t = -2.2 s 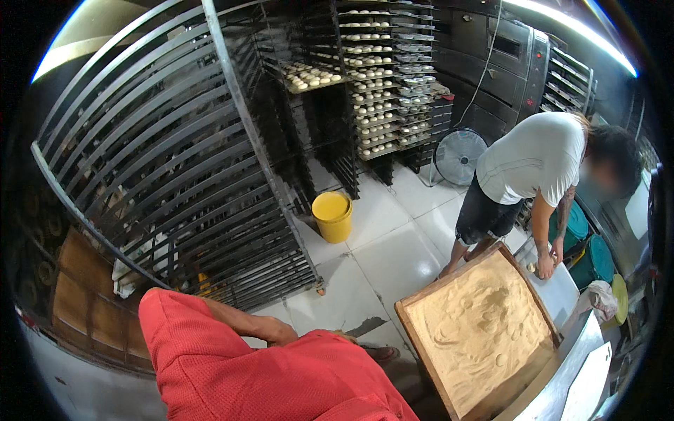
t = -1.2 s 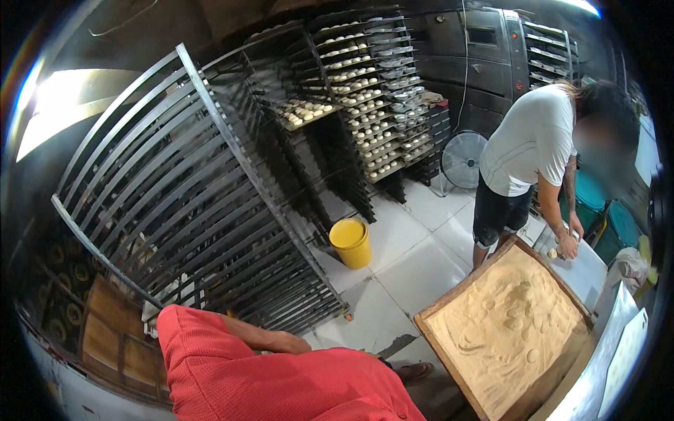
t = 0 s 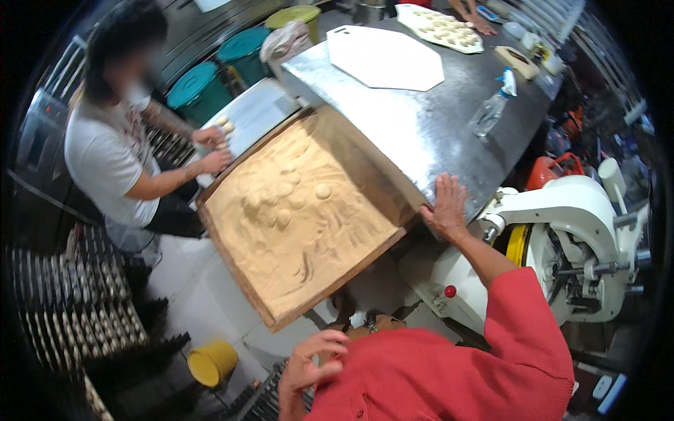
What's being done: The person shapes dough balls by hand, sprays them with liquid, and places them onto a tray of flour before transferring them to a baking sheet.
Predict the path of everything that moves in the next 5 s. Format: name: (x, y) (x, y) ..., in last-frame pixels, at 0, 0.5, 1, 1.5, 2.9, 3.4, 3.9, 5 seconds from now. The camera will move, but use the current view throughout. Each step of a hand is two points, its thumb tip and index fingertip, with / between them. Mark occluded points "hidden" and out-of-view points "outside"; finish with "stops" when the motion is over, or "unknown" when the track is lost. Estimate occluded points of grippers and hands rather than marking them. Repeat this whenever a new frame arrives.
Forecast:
left hand: (339, 367)/(340, 354) (248, 379)/(315, 370) (282, 333)/(300, 343) (307, 350)/(324, 339) (305, 408)/(322, 387) (261, 416)/(292, 393) (265, 398)/(292, 381) (316, 376)/(325, 370)

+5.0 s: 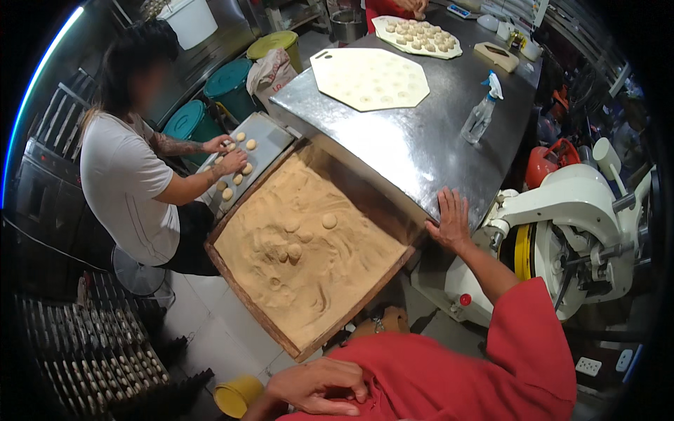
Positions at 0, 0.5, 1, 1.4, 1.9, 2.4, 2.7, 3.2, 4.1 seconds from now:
left hand: (358, 407)/(365, 400) (315, 412)/(328, 411) (318, 405)/(333, 402) (316, 410)/(329, 402) (323, 409)/(335, 394) (330, 414)/(353, 392) (332, 404)/(361, 377) (385, 319)/(406, 289) (362, 107)/(358, 103)
right hand: (430, 224)/(442, 193) (428, 224)/(441, 193) (426, 224)/(438, 194) (427, 223)/(439, 192) (426, 223)/(438, 192) (427, 224)/(439, 192) (428, 223)/(440, 192) (440, 177)/(452, 162) (474, 113)/(490, 117)

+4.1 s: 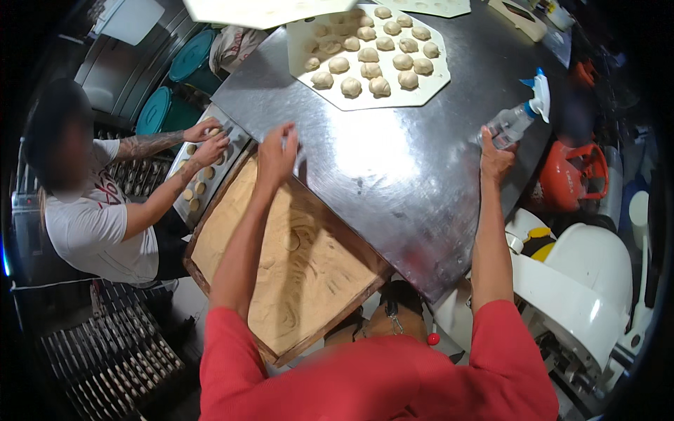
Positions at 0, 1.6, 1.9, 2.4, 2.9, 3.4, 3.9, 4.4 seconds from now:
white octagonal dough plate: (369, 55) (323, 99) (311, 166) (331, 312) (397, 386) (456, 392) (491, 347) (485, 346)
left hand: (295, 134)/(292, 124) (270, 170)/(269, 163) (339, 273)/(342, 258) (265, 311)/(273, 299) (324, 374)/(342, 362) (423, 379)/(432, 367) (485, 321)/(481, 321) (495, 310)/(488, 303)
right hand: (484, 128)/(509, 132) (495, 143)/(518, 151) (377, 270)/(369, 268) (398, 354)/(386, 349) (433, 417)/(426, 416) outside (491, 385)/(486, 377) (492, 375)/(487, 369)

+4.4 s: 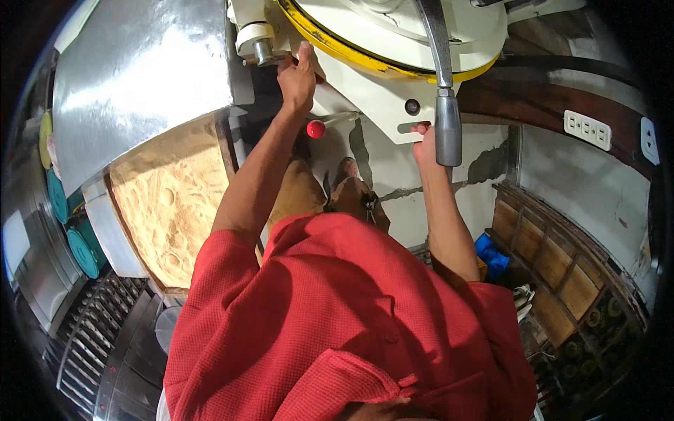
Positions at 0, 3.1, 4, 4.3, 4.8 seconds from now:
long chrome press lever: hidden hidden (584, 184) (560, 151) (515, 100)
lever with red ball knob: (315, 129) (315, 129) (315, 129) (330, 122) (312, 118)
right hand: (448, 113)/(434, 113) outside (468, 372)/(476, 366) (460, 340)/(466, 336) (444, 292)/(449, 287)

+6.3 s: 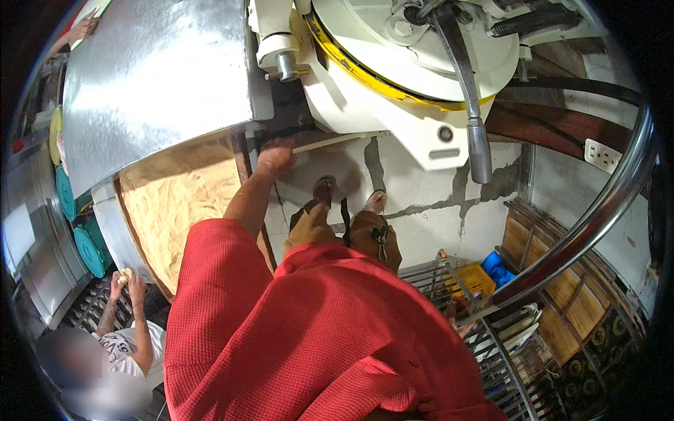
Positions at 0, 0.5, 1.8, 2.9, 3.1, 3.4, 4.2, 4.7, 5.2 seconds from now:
long chrome press lever: (626, 179) (626, 179) (630, 175) (631, 173) (631, 172) (633, 173) (628, 178) (625, 172) (560, 145)
left hand: (293, 155)/(287, 146) (295, 154)/(290, 148) (288, 158)/(287, 151) (287, 158)/(288, 152) (290, 156)/(288, 146) (290, 159)/(288, 150) (291, 161)/(289, 150) (304, 153)/(294, 140) (312, 152)/(300, 145)
right hand: (447, 310)/(453, 302) (448, 313)/(455, 305) (452, 299)/(460, 292) (453, 303)/(459, 296) (452, 304)/(458, 298) (451, 307)/(456, 301) (454, 298)/(456, 297) (452, 305)/(455, 298) (459, 307)/(462, 309)

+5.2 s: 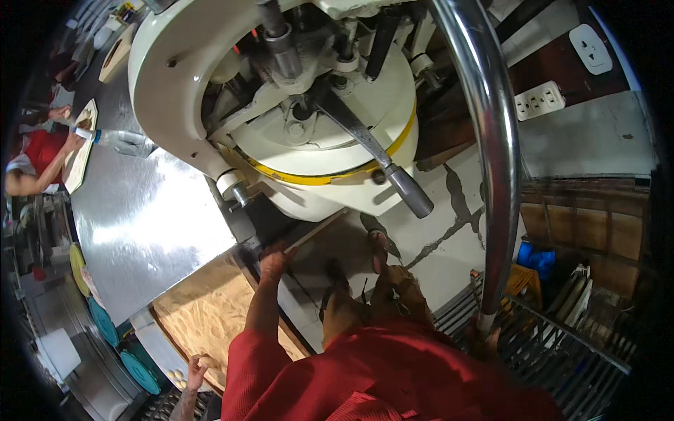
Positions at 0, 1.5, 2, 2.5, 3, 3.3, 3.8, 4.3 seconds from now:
white octagonal dough plate: (353, 187) (353, 187) (353, 187) (353, 187) (347, 186) (351, 194) (398, 272) (267, 342)
lever with red ball knob: (274, 258) (310, 248) (310, 248) (310, 248) (310, 248) (310, 248) hidden hidden
left hand: (296, 251)/(285, 248) (209, 250)/(202, 249) (202, 229)/(195, 231) (204, 229)/(197, 229) (245, 278)/(239, 271) (282, 296)/(294, 284) (341, 339)/(348, 317) (247, 411)/(241, 390)

